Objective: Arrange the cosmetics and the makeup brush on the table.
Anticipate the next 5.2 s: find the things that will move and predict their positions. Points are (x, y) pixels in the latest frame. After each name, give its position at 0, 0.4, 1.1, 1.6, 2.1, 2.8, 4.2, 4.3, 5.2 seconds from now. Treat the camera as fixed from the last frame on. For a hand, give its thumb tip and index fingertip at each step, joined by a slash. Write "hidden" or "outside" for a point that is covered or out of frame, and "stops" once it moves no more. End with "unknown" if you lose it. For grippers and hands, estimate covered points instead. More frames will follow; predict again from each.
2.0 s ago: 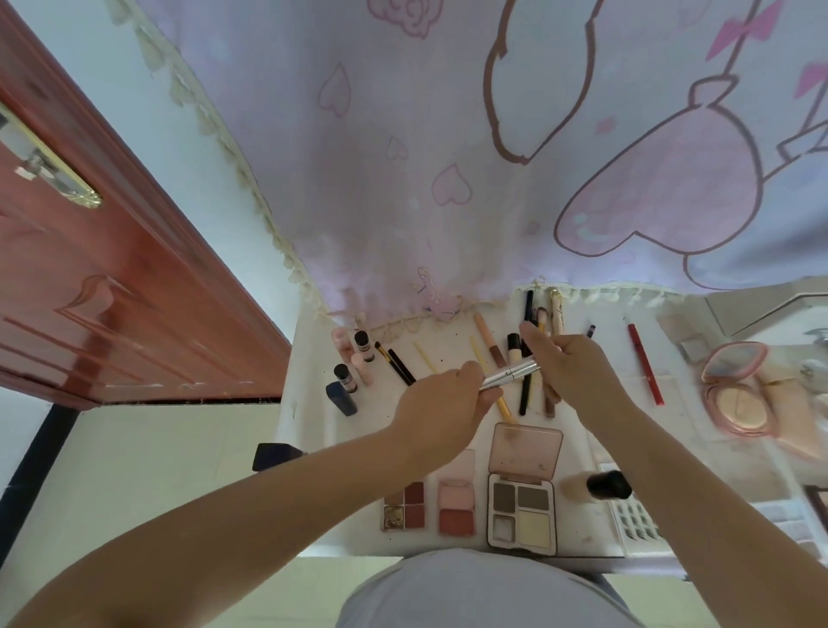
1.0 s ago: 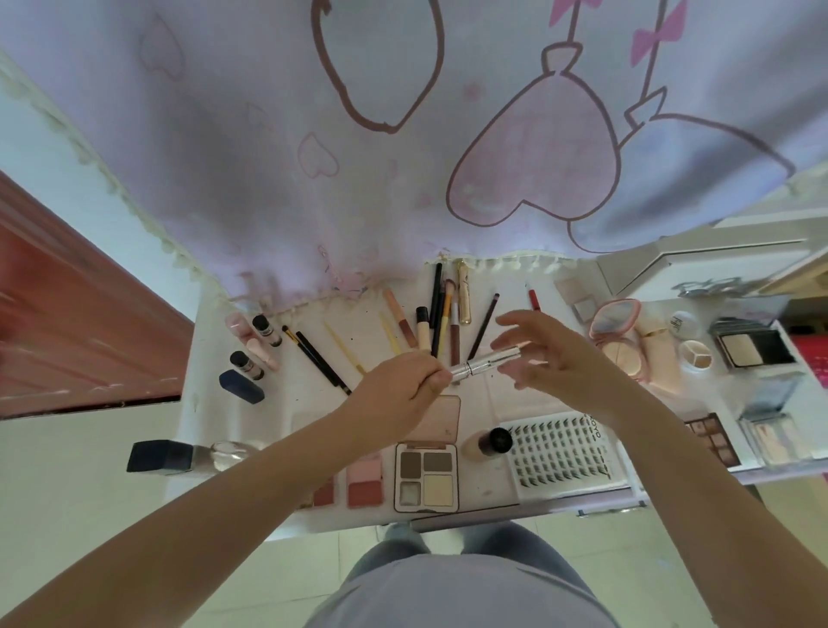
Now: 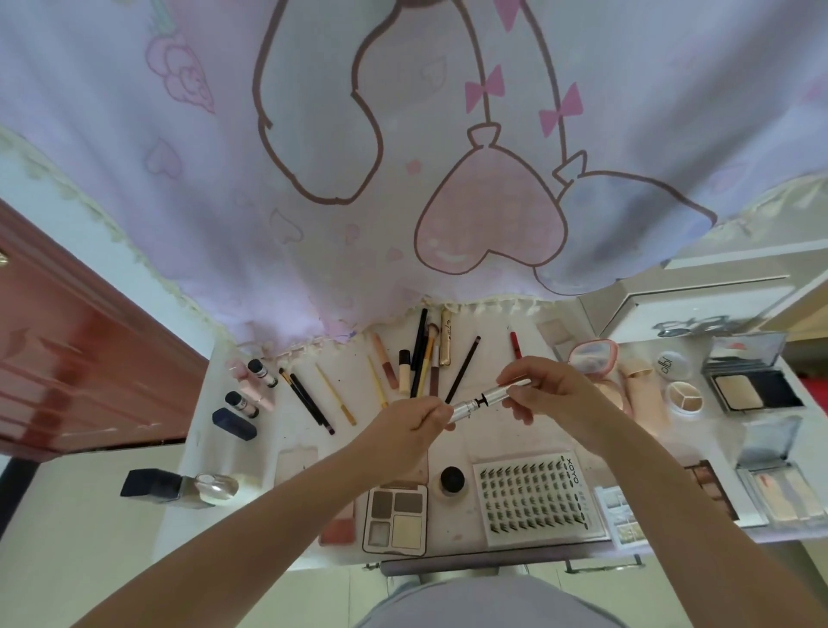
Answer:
silver-white makeup pen: (481, 401) (491, 392) (506, 358) (537, 358) stops
thin black eyeliner: (463, 368) (463, 368) (463, 368) (477, 353) (516, 372) (559, 374) (529, 381) (521, 386) (516, 389)
left hand: (451, 401)/(452, 431) (463, 399)/(476, 412) (511, 377)/(507, 384) (463, 369)/(458, 370) (495, 374)/(492, 376) (484, 385)/(481, 390) (499, 389)/(495, 398) (500, 387)/(495, 399) (507, 362)/(513, 373)
right hand: (506, 392)/(496, 388) (519, 372)/(510, 356) (526, 436)/(532, 417) (529, 437)/(533, 413) (540, 382)/(535, 380) (608, 369)/(592, 374) (574, 380)/(560, 382) (561, 384)/(546, 387) (529, 414)/(526, 421)

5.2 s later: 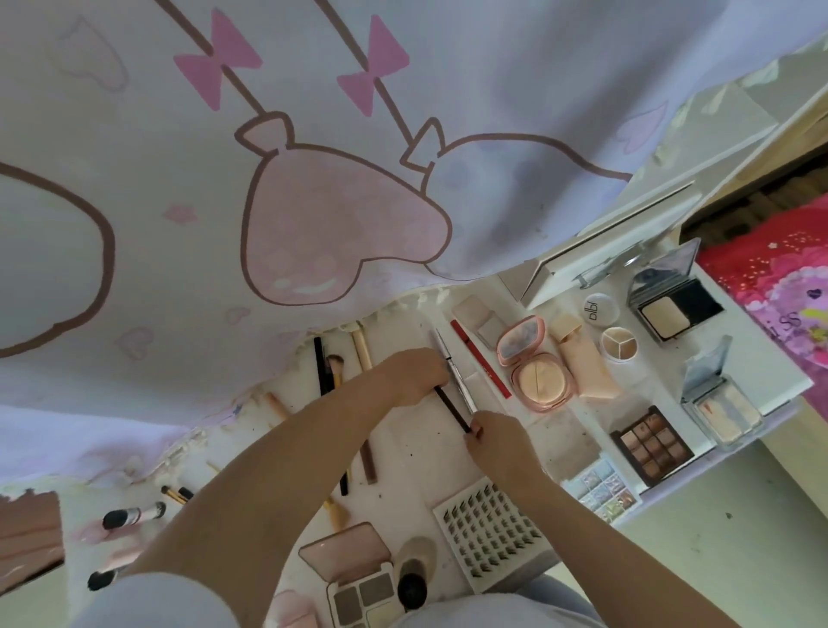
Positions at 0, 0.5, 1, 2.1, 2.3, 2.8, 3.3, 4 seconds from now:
thin black eyeliner: (450, 405) (444, 384) (453, 394) stops
gold mascara tube: (362, 350) (359, 343) (412, 374) (411, 483) (428, 461) (416, 450) (400, 428) (419, 439)
left hand: (432, 373)/(442, 378) (383, 371)/(362, 355) (405, 393)/(398, 388) (350, 412)/(359, 466) (379, 438)/(390, 455) (342, 380)/(351, 443) (327, 378)/(344, 415) (349, 413)/(356, 426)
right hand: (472, 428)/(472, 437) (469, 418)/(479, 432) (473, 396)/(467, 392) (441, 457)/(455, 506) (471, 428)/(486, 470) (451, 440)/(434, 463) (453, 396)/(433, 446) (453, 450)/(447, 432)

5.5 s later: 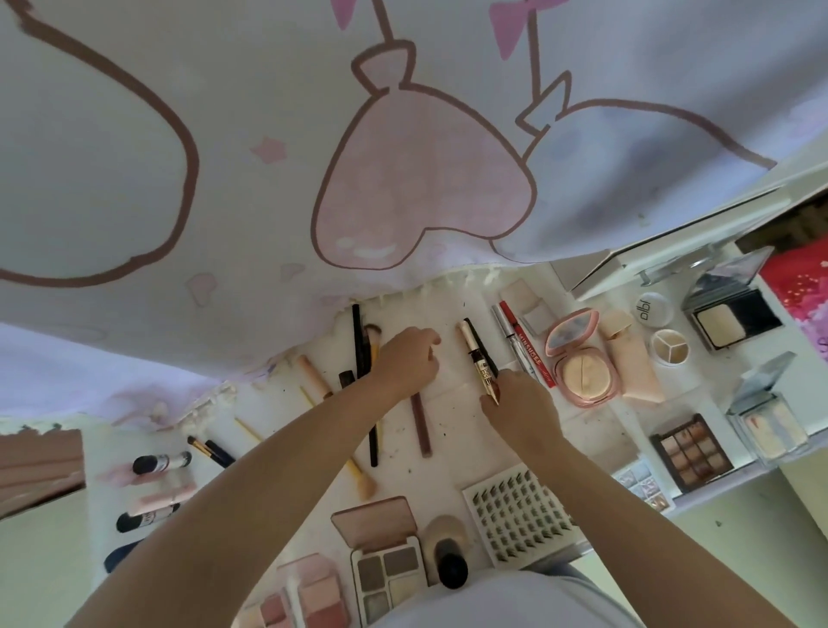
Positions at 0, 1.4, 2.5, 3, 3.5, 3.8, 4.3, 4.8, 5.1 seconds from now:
gold mascara tube: (480, 361) (495, 373) stops
brown cosmetic stick with white cap: (419, 417) (457, 404) (509, 459) (455, 417) (462, 415) (444, 415) (451, 426) (454, 428) (460, 412)
left hand: (431, 350)/(438, 332) (417, 371)/(430, 384) (486, 431)/(476, 450) (430, 386)/(413, 376) (434, 389)/(418, 387) (418, 387)/(405, 378) (423, 395)/(408, 388) (433, 400)/(419, 405) (449, 400)/(435, 428)
right hand: (484, 387)/(497, 383) (505, 400)/(497, 440) (558, 366)/(593, 422) (506, 373)/(502, 383) (490, 346)/(487, 387) (483, 362)/(473, 367) (493, 364)/(493, 390) (485, 378)/(478, 363) (499, 366)/(484, 330)

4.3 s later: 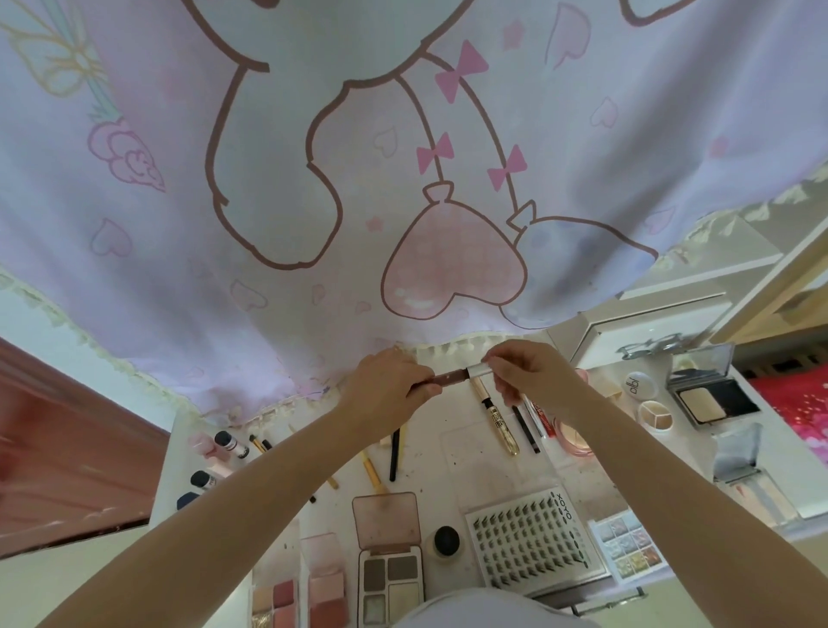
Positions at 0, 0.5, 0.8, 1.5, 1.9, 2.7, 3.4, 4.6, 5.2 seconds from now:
brown cosmetic stick with white cap: (453, 377) (455, 388) (462, 395) (494, 412) (498, 395) stops
makeup brush with golden-yellow handle: hidden (414, 370) (414, 370) (414, 370) (412, 380) (474, 416) (492, 415) stops
long black pencil with clear cap: (395, 453) (395, 453) (395, 453) (395, 453) (395, 453) (395, 453) (405, 397) (473, 417) (479, 417)
left hand: (438, 373)/(429, 378) (445, 390)/(436, 401) (458, 407)/(445, 425) (454, 413)/(449, 421) (398, 418)/(393, 415) (474, 417)/(465, 431) (394, 416)/(389, 419) (441, 391)/(421, 426) (417, 386)/(397, 423)
right hand: (487, 362)/(484, 374) (483, 380)/(477, 362) (497, 383)/(487, 356) (512, 440)/(511, 432) (505, 454)/(503, 441) (515, 460)/(507, 448) (513, 451)/(503, 437) (473, 411)/(479, 421) (491, 411)/(486, 418)

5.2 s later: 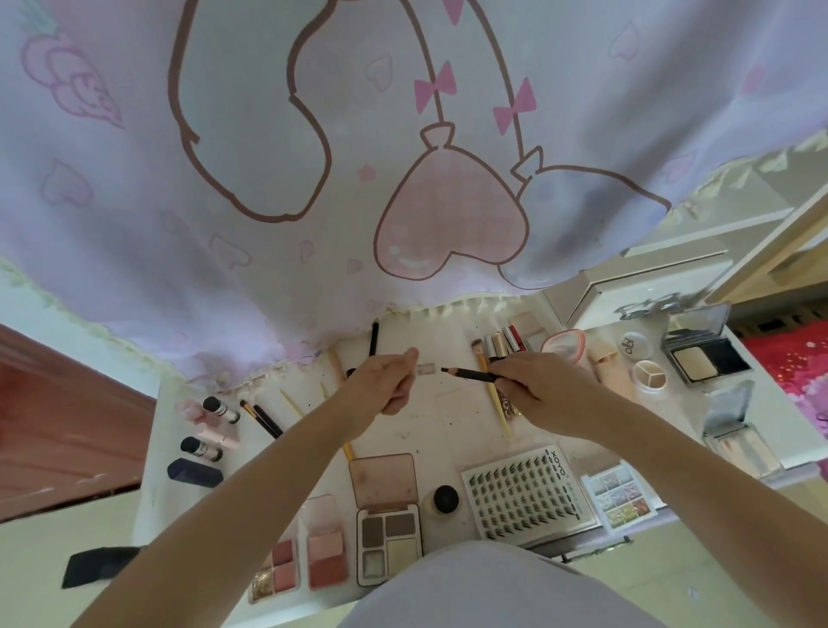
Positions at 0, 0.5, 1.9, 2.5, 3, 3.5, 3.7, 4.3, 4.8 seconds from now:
long black pencil with clear cap: (485, 377) (478, 389) (468, 382) (469, 385) (482, 404) (487, 381) (505, 404) stops
black eyebrow pen: (374, 341) (374, 341) (373, 341) (402, 360) (396, 362) (406, 357) (414, 330) (468, 367) (472, 375)
left hand: (415, 348)/(396, 385) (427, 361)/(404, 398) (379, 357)/(361, 356) (405, 361)/(401, 360) (395, 365)/(398, 364) (403, 366)/(409, 365) (419, 350)/(424, 340) (441, 366)/(419, 382) (444, 377)/(427, 392)
right hand: (493, 372)/(486, 379) (488, 383)/(479, 390) (474, 385)/(477, 387) (474, 388)/(483, 392) (479, 387)/(482, 389) (471, 363)/(479, 376) (454, 358)/(449, 368) (527, 362)/(543, 390) (518, 361)/(508, 366)

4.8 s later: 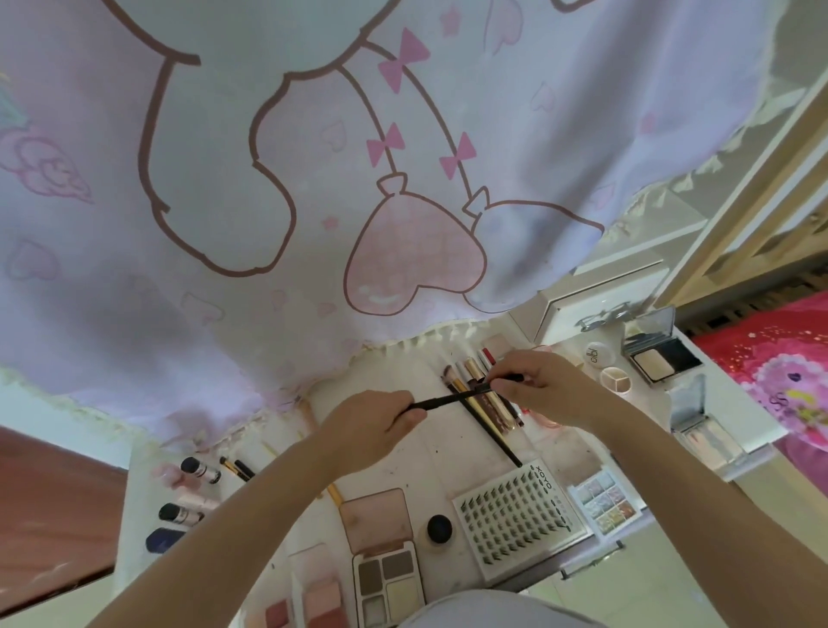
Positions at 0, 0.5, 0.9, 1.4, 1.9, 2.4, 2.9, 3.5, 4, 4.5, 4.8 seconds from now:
black eyebrow pen: (446, 400) (442, 411) (436, 411) (470, 401) (470, 423) stops
beige concealer tube with black cap: (330, 435) (330, 435) (330, 435) (330, 435) (341, 447) (414, 386) (418, 354) (446, 326) (439, 308) (398, 291) (385, 292)
left hand: (422, 405)/(408, 423) (436, 428)/(436, 432) (444, 422)/(438, 437) (468, 418)/(466, 435) (324, 440)/(344, 428) (397, 386)/(401, 370) (422, 352)/(425, 365) (437, 292)/(439, 331) (425, 299)/(424, 323) (382, 280)/(380, 305) (367, 286)/(371, 310)
right hand: (489, 382)/(480, 388) (454, 394)/(440, 387) (499, 409)/(491, 408) (495, 420)/(488, 420) (461, 419)/(457, 424) (444, 384)/(426, 387) (463, 321)/(460, 339) (446, 255)/(469, 311) (448, 299)/(451, 299) (411, 275)/(398, 270) (397, 280)/(380, 259)

